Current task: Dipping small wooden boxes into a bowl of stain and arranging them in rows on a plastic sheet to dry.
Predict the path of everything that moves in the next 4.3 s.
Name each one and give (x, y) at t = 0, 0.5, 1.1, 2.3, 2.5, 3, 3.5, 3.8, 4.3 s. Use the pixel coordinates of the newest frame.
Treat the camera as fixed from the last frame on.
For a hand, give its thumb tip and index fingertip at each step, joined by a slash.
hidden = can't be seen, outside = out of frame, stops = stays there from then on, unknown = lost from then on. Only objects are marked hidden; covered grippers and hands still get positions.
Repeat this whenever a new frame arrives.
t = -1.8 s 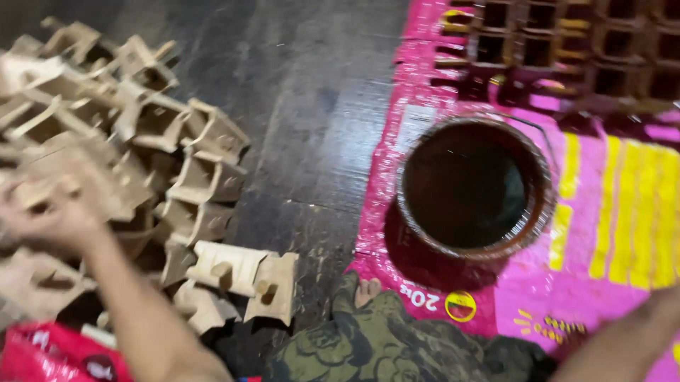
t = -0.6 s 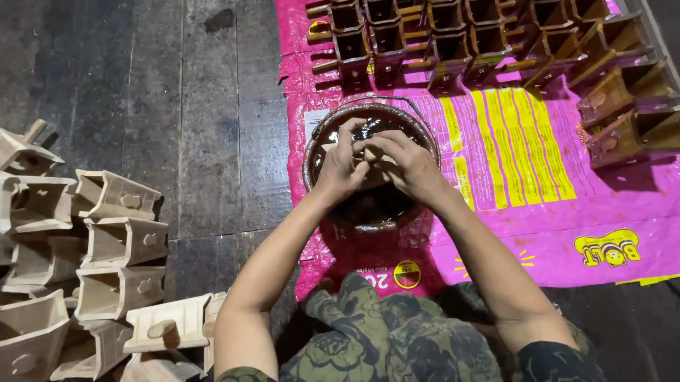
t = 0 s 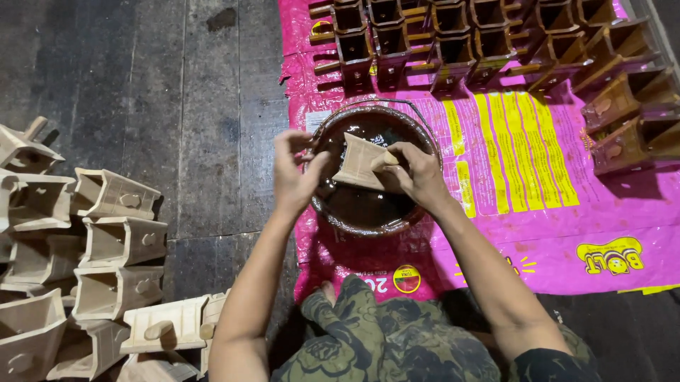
small wooden box with peg handle: (364, 163) (362, 168) (357, 168) (380, 155) (376, 144) (384, 155) (388, 163) (389, 160) (392, 148)
left hand: (328, 154)/(308, 134) (277, 185)/(252, 176) (282, 182)/(258, 173) (357, 154)/(324, 157) (355, 154)/(323, 153) (366, 165)/(329, 156) (371, 175)/(338, 163) (369, 173)/(333, 160) (372, 167)/(330, 153)
right hand: (388, 166)/(389, 148) (382, 169)/(375, 153) (379, 167)/(374, 151) (404, 198)/(420, 190) (403, 202)/(418, 190) (416, 194)/(424, 183) (424, 188)/(430, 177) (420, 159)/(437, 144) (431, 139)/(444, 120)

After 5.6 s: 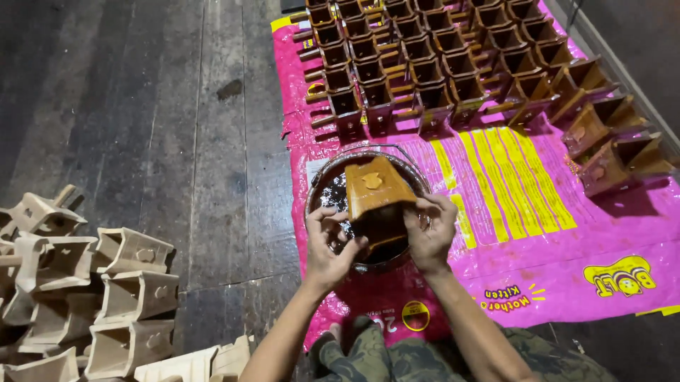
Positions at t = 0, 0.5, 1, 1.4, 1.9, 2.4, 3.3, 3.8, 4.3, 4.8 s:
left hand: (362, 238)/(332, 212) (369, 231)/(338, 206) (365, 234)/(339, 207) (367, 233)/(342, 208) (364, 233)/(337, 209) (361, 228)/(340, 207) (364, 228)/(345, 209) (369, 230)/(346, 210) (368, 226)/(347, 205) (376, 205)/(347, 181)
right hand: (405, 208)/(427, 196) (405, 205)/(426, 197) (408, 217)/(433, 202) (408, 211)/(432, 199) (404, 213)/(429, 202) (404, 206)/(428, 198) (403, 203)/(425, 197) (406, 205)/(428, 200) (410, 199)/(430, 197) (419, 200)/(439, 186)

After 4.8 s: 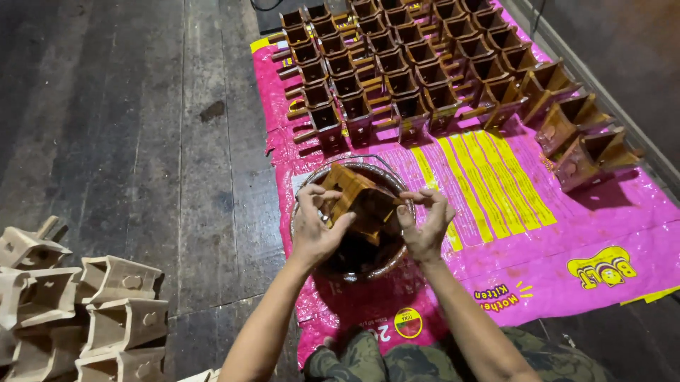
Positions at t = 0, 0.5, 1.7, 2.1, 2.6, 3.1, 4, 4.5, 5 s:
left hand: (353, 214)/(322, 192) (359, 217)/(339, 186) (365, 245)/(325, 225) (361, 243)/(328, 223) (358, 240)/(321, 219) (349, 238)/(315, 226) (354, 240)/(324, 222) (353, 240)/(324, 226) (356, 243)/(327, 226)
right hand: (395, 205)/(413, 191) (359, 200)/(340, 169) (382, 204)/(405, 185) (384, 210)/(408, 189) (383, 212)/(405, 190) (383, 205)/(396, 189) (380, 210)/(403, 196) (383, 211)/(404, 200) (384, 212)/(401, 204)

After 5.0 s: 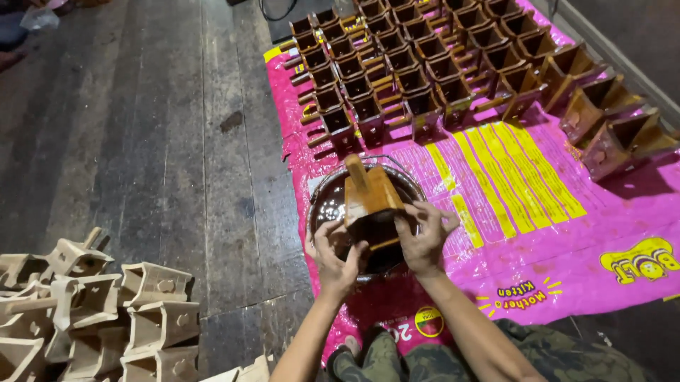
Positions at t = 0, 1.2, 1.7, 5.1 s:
small wooden box with peg handle: (372, 204) (373, 210) (370, 207) (611, 192)
left hand: (369, 246)/(340, 230) (367, 246)/(343, 233) (365, 244)/(341, 230) (254, 272)/(231, 266)
right hand: (395, 214)/(412, 205) (397, 216)/(417, 208) (399, 216)/(417, 201) outside

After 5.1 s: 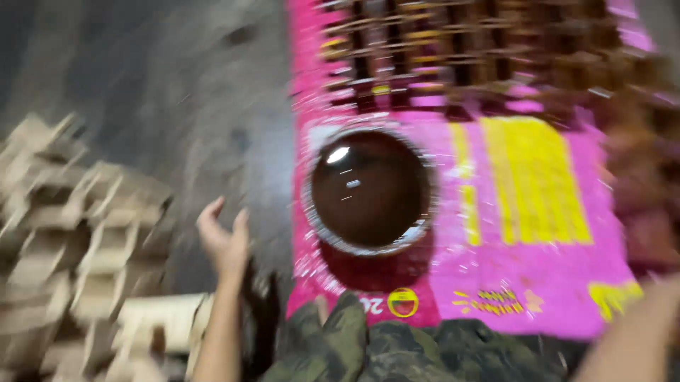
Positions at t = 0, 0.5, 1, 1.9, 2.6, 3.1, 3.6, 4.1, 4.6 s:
small wooden box with peg handle: (122, 244) (108, 237) (156, 235) (348, 232) (366, 172) (367, 174) (364, 175) (360, 175) (358, 180)
left hand: (243, 212)/(220, 201) (152, 221)/(112, 218) (150, 239)/(148, 240) (332, 239)/(333, 246) (274, 183)/(258, 162) (269, 195)/(259, 180) (276, 199)/(267, 184) stops

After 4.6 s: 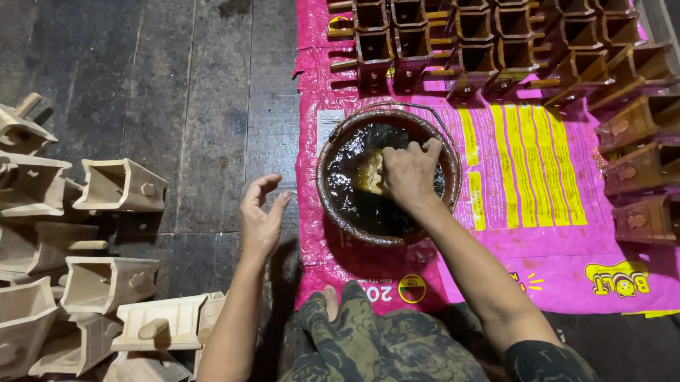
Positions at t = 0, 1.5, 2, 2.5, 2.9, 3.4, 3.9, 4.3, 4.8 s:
small wooden box with peg handle: (374, 172) (394, 163) (398, 158) (410, 173) (410, 166) (426, 153) (446, 133) (412, 166) (413, 169)
left hand: (290, 191)/(279, 176) (356, 167)/(341, 168) (384, 171)/(344, 161) (393, 185)/(358, 170) (394, 184)/(354, 166) (404, 180)/(358, 158) (405, 190)/(357, 156) (386, 202)/(349, 159) (393, 209)/(362, 169)
right hand: (388, 163)/(391, 164) (418, 197)/(436, 198) (442, 195)/(456, 194) (450, 187)/(462, 185) (442, 163)/(464, 151) (458, 149)/(475, 136) (491, 154)/(518, 130) (442, 175)/(469, 166) (443, 184)/(467, 179)

